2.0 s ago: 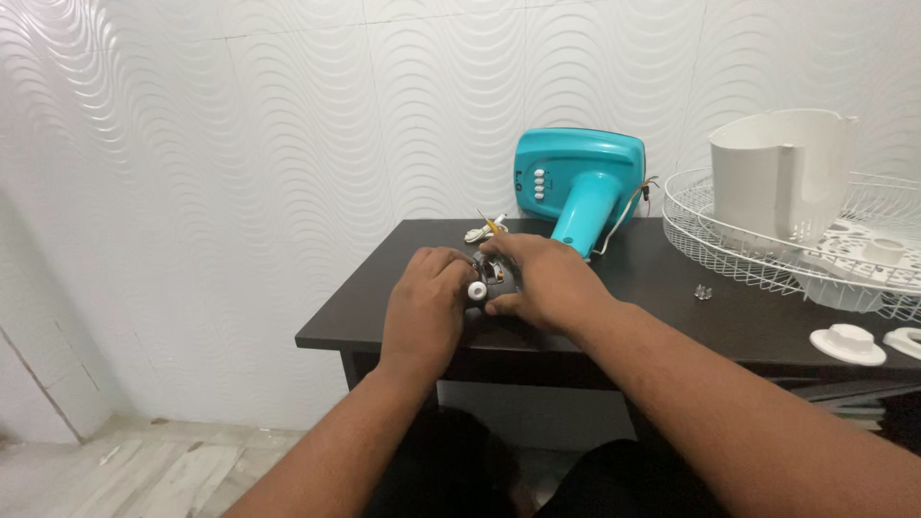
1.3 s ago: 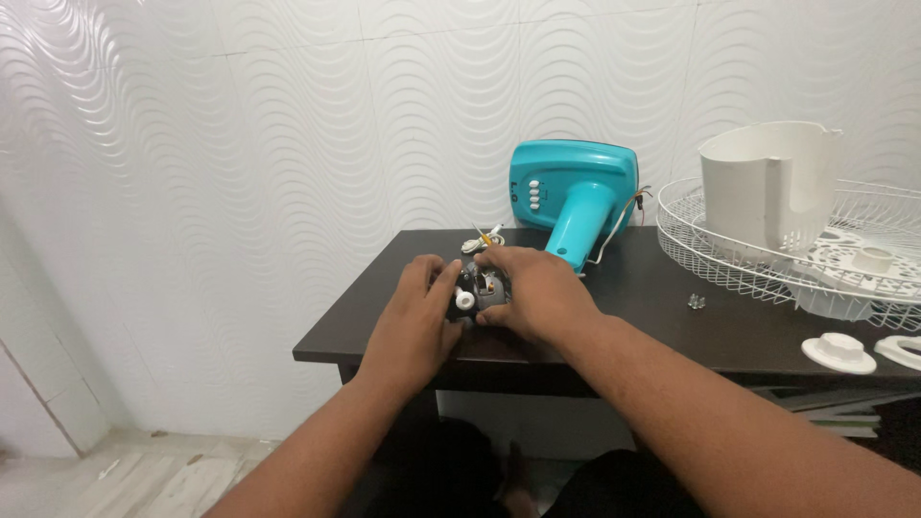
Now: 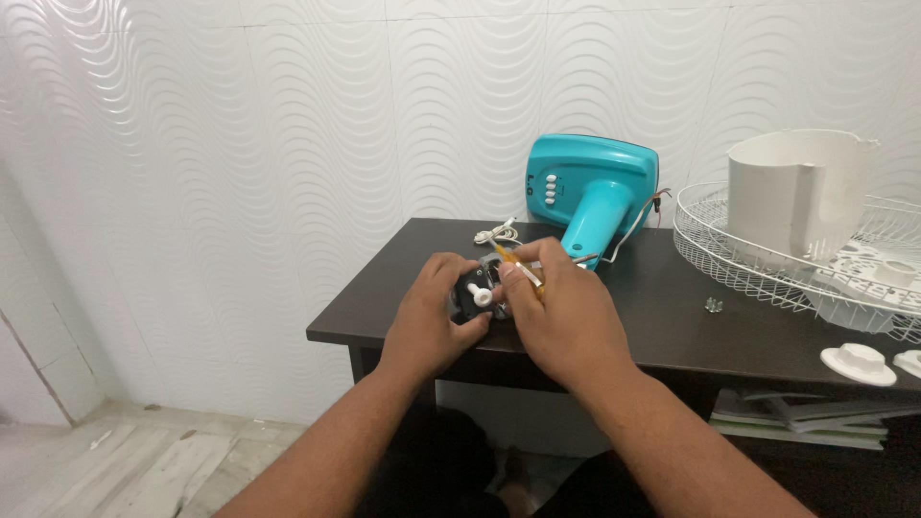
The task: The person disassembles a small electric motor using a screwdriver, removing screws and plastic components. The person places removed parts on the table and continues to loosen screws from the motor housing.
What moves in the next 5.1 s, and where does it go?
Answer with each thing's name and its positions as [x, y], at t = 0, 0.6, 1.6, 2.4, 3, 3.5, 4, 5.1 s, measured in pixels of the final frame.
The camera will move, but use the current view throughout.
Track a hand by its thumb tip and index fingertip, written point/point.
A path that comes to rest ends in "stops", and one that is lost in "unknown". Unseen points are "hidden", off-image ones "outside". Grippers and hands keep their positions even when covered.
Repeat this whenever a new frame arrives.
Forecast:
yellow-handled screwdriver: [517, 266] [520, 287] [518, 287] [527, 291] [526, 297] [525, 289] [526, 283] [516, 291]
right hand: [509, 267]/[514, 267] [510, 278]/[508, 299] [502, 287]/[506, 271] [512, 289]/[520, 280] [512, 289]/[524, 297] [512, 281]/[521, 298] [506, 278]/[523, 298] [496, 289]/[503, 269]

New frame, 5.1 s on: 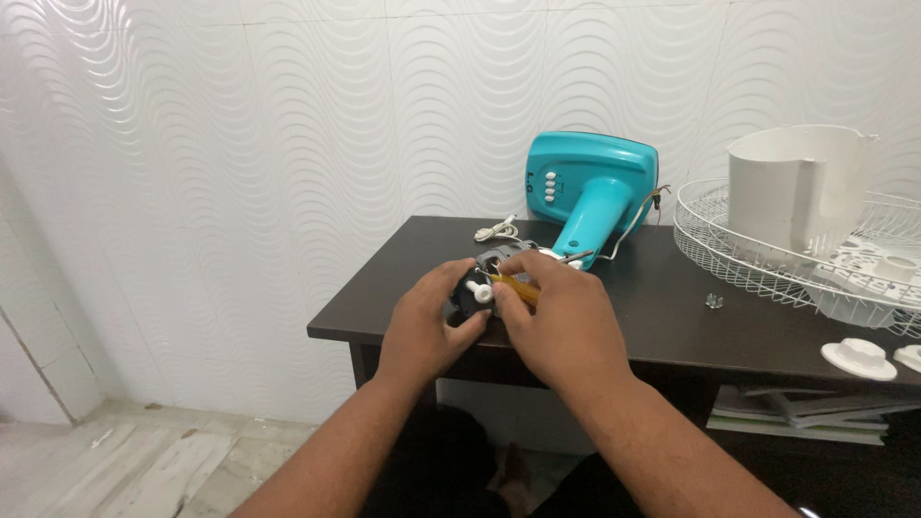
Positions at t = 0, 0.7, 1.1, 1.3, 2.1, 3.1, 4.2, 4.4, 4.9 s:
yellow-handled screwdriver: [518, 288] [521, 283] [522, 282] [526, 284] [520, 277] [529, 284] [531, 277] [533, 274] [530, 255]
right hand: [497, 285]/[504, 266] [500, 277]/[510, 276] [495, 273]/[508, 273] [502, 277]/[518, 270] [498, 277]/[503, 259] [508, 278]/[517, 285] [514, 267]/[521, 272] [519, 265]/[530, 273] [514, 250]/[528, 257]

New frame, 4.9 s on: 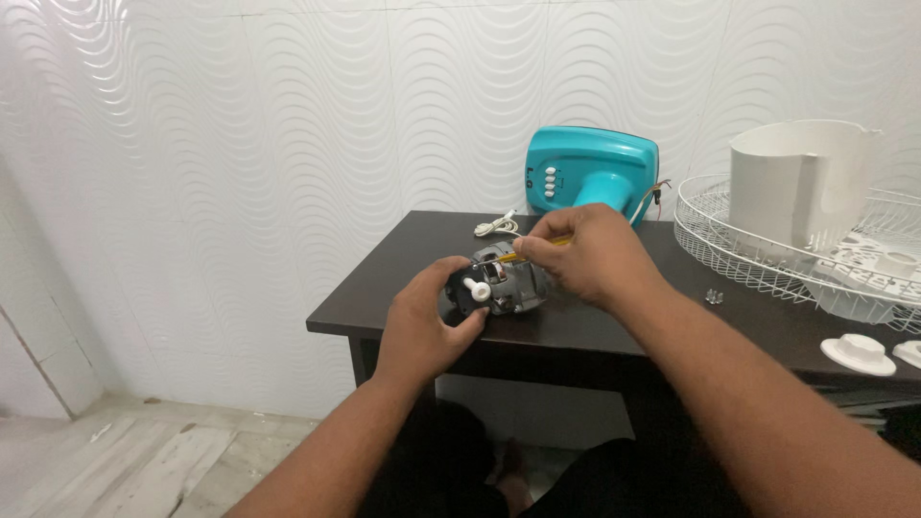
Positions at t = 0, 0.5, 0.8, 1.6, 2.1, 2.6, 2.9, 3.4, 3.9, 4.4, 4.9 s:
grey electric fan motor: [498, 281] [495, 281] [494, 282] [495, 282] [496, 282] [497, 282] [497, 281] [495, 285] [478, 288] stops
yellow-handled screwdriver: [532, 250] [511, 209] [511, 211] [498, 206] [467, 197] [453, 209] [452, 204] [467, 215] [482, 213] [477, 258] [468, 265]
right hand: [516, 245]/[530, 253] [485, 223]/[521, 196] [486, 211]/[522, 175] [479, 210]/[509, 157] [451, 215]/[457, 138] [439, 218]/[431, 164] [445, 217]/[439, 162] [455, 218]/[464, 180] [495, 249]/[497, 237] [482, 280]/[487, 259] [487, 280]/[490, 255]

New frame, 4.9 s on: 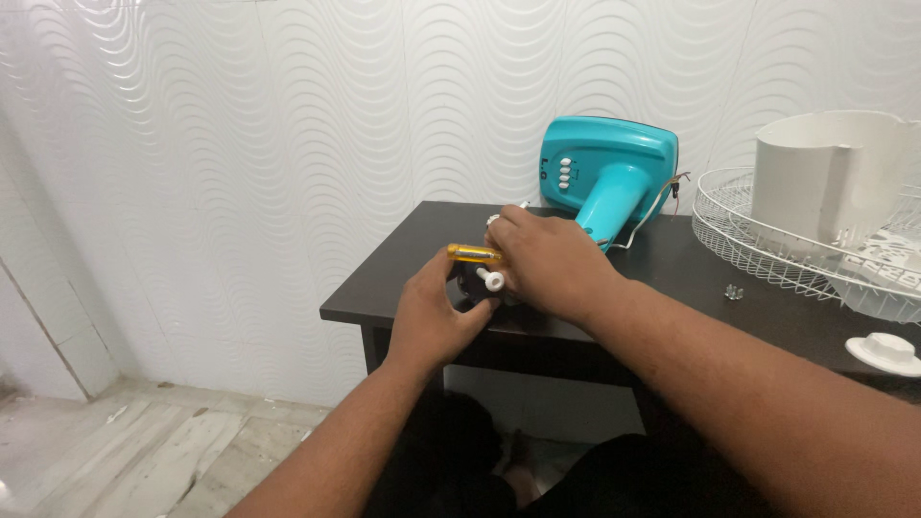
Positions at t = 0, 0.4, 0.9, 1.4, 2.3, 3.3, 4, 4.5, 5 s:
grey electric fan motor: [488, 281] [496, 285] [491, 281] [490, 282] [503, 285] [503, 285] [504, 285] [509, 285] [512, 285]
yellow-handled screwdriver: [479, 256] [475, 261] [487, 244] [486, 251] [503, 261] [502, 261] [498, 267] [492, 263] [482, 256]
left hand: [493, 301]/[473, 261] [492, 304]/[476, 258] [492, 302]/[474, 254] [493, 304]/[473, 261] [472, 285]/[477, 252] [481, 287]/[477, 259] stops
right hand: [498, 271]/[501, 247] [497, 271]/[497, 243] [488, 267]/[503, 245] [503, 270]/[494, 244] [511, 287]/[507, 252] [512, 280]/[509, 255] [517, 281]/[503, 254] [504, 274]/[502, 254] [499, 275]/[503, 256]

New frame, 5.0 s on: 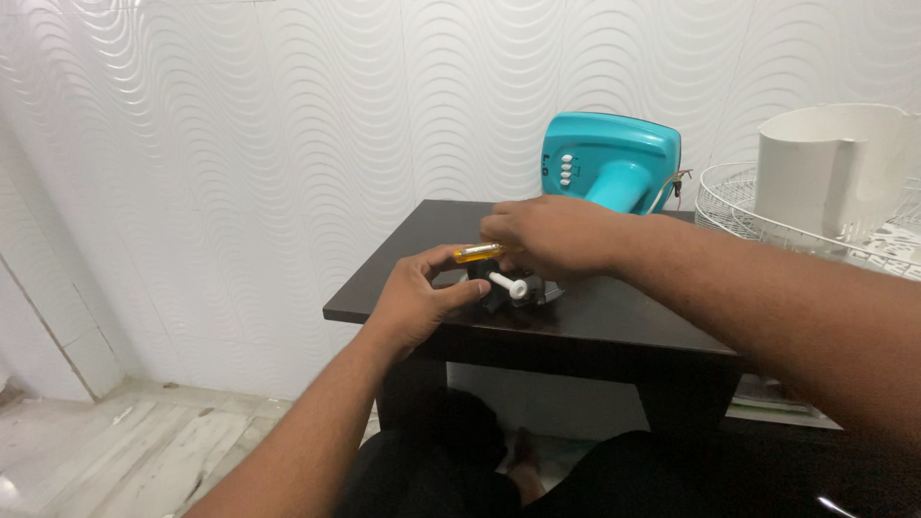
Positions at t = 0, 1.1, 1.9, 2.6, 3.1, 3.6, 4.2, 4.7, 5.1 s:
grey electric fan motor: [514, 282] [516, 287] [504, 283] [525, 267] stops
yellow-handled screwdriver: [484, 253] [483, 268] [491, 273] [724, 291] [716, 295] [654, 323] [650, 307] [676, 289] [688, 295]
right hand: [500, 272]/[505, 253] [506, 276]/[503, 253] [512, 282]/[510, 259] [706, 308]/[718, 305] [698, 320]/[717, 310] [641, 333]/[673, 328] [645, 325]/[684, 349] [674, 312]/[706, 339] [690, 315]/[709, 322]

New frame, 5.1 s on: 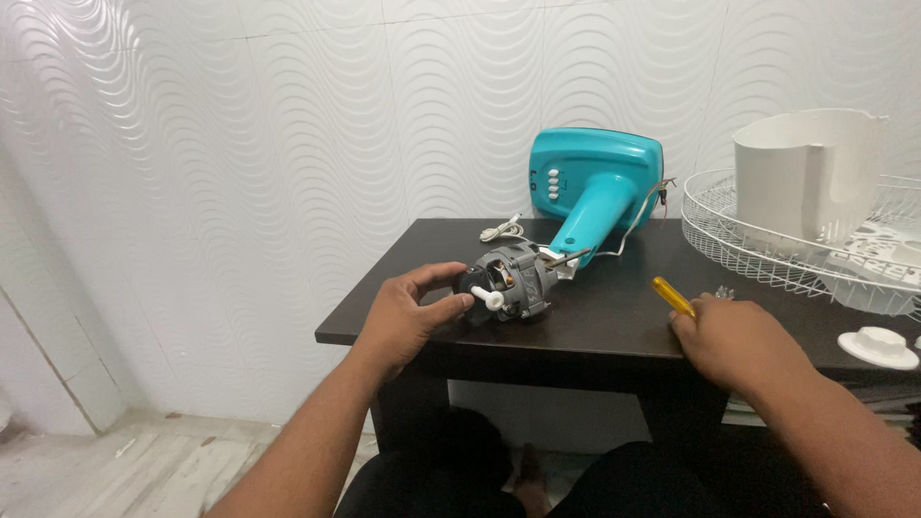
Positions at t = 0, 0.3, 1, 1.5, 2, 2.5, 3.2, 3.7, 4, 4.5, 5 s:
grey electric fan motor: [507, 282] [506, 279] [513, 279] [502, 279] [503, 286] [514, 274] [514, 274] [514, 274] [514, 274] [495, 281] [483, 277]
yellow-handled screwdriver: [675, 299] [674, 292] [670, 296] [656, 297] [651, 298] [639, 276] [628, 250] [610, 261] [616, 278] [606, 271] [608, 277]
left hand: [469, 303]/[464, 270] [467, 299]/[465, 268] [464, 294]/[459, 266] [453, 283]/[449, 252] [454, 297]/[452, 261] [492, 453]/[469, 415] [406, 466]/[377, 501] outside [462, 341]/[432, 327] [470, 313]/[454, 245] [464, 298]/[433, 245]
right hand: [678, 319]/[698, 325] [675, 312]/[703, 328] [678, 320]/[701, 330] [661, 315]/[685, 319] [660, 322]/[665, 309] [647, 298]/[654, 279] [638, 273]/[639, 271] [624, 281]/[622, 276] [627, 299]/[624, 293] [628, 297]/[629, 289] [628, 298]/[626, 274]

